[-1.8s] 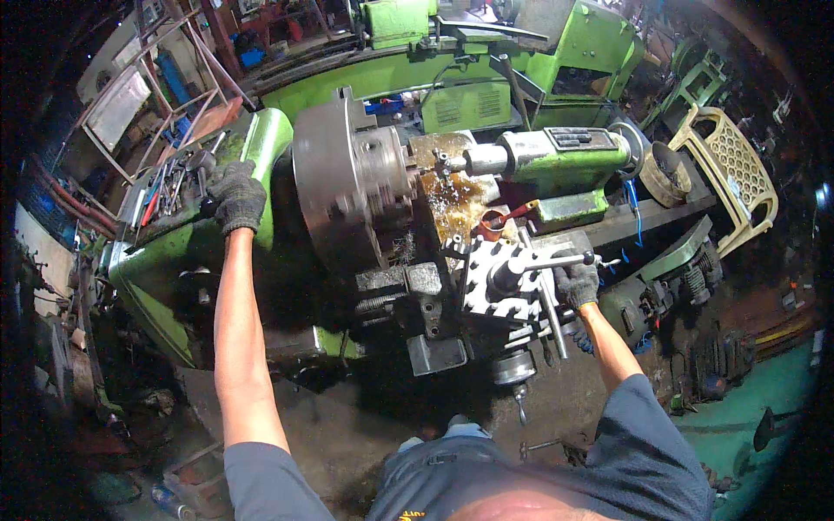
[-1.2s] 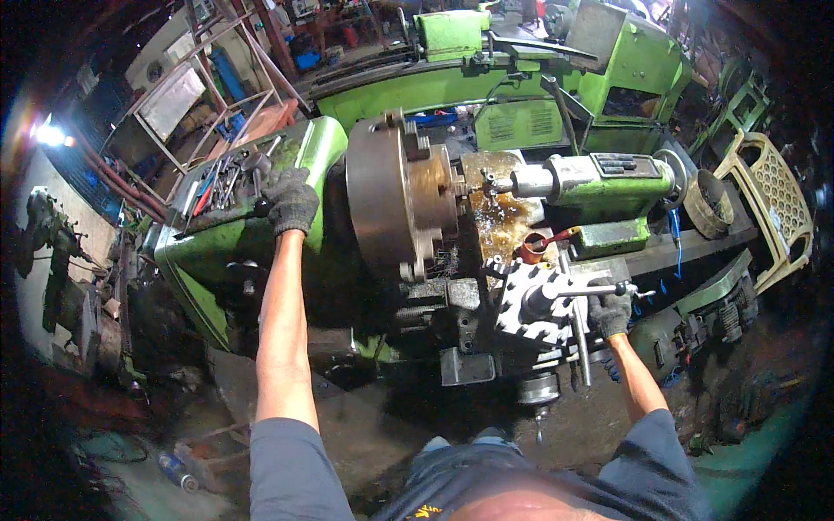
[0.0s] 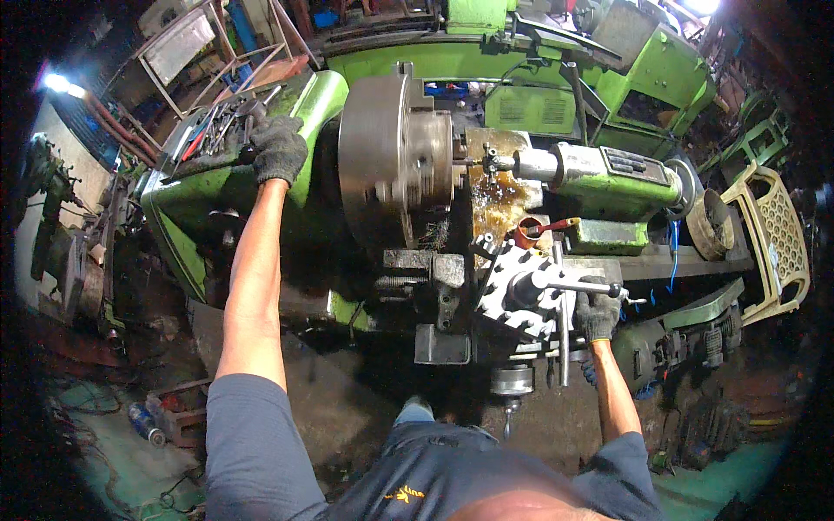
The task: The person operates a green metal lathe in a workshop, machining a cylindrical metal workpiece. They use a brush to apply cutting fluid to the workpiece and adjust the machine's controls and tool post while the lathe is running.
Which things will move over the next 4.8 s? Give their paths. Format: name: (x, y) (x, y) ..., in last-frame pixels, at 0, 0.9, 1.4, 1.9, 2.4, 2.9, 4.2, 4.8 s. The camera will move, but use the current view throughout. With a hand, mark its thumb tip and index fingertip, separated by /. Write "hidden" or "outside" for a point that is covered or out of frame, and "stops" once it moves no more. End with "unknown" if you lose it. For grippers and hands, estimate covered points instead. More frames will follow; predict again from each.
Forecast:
left hand: (296, 133)/(299, 123) (297, 133)/(300, 124) (297, 133)/(300, 124) (297, 134)/(299, 125) (295, 130)/(298, 123) (292, 134)/(295, 124) (349, 345)/(355, 346) (357, 323)/(358, 331)

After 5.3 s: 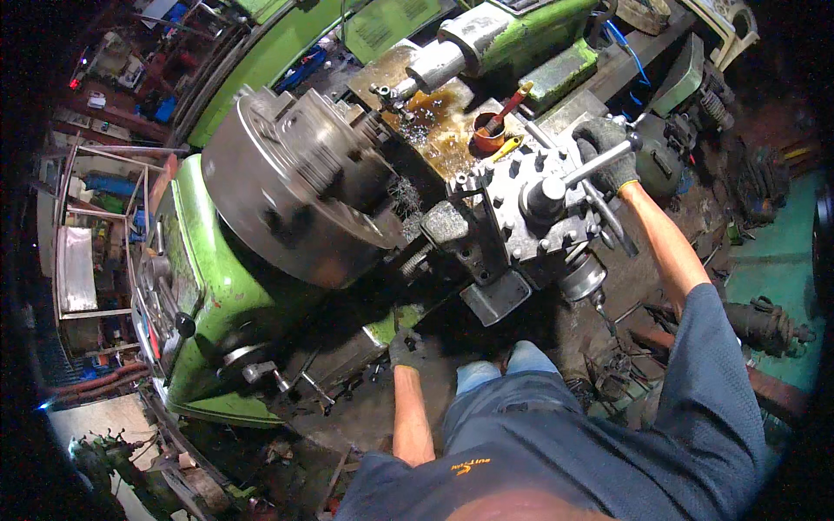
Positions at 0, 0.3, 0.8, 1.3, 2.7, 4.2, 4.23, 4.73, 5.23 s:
thin bent metal lathe control lever with black knob: (396, 324) (397, 323) (397, 321) (397, 322) (397, 322) (416, 330) stops
left hand: (407, 329)/(406, 332) (405, 328)/(406, 333) (409, 329)/(407, 334) (408, 329)/(407, 333) (407, 331)/(407, 334) (444, 340)/(445, 344) (450, 341)/(450, 345) (434, 367)/(430, 368) (235, 289)/(230, 275)

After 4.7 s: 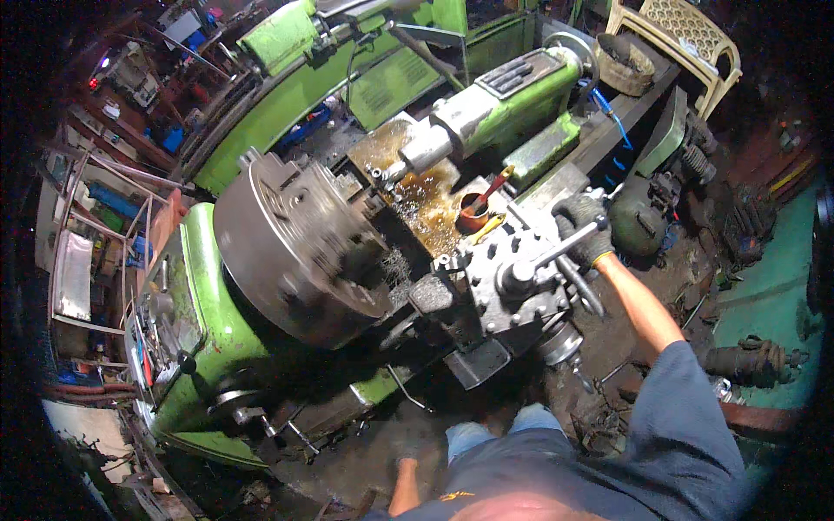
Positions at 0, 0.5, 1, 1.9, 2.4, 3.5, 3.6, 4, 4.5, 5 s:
left hand: (418, 425)/(414, 426) (237, 335)/(233, 322) (204, 298)/(205, 299) stops

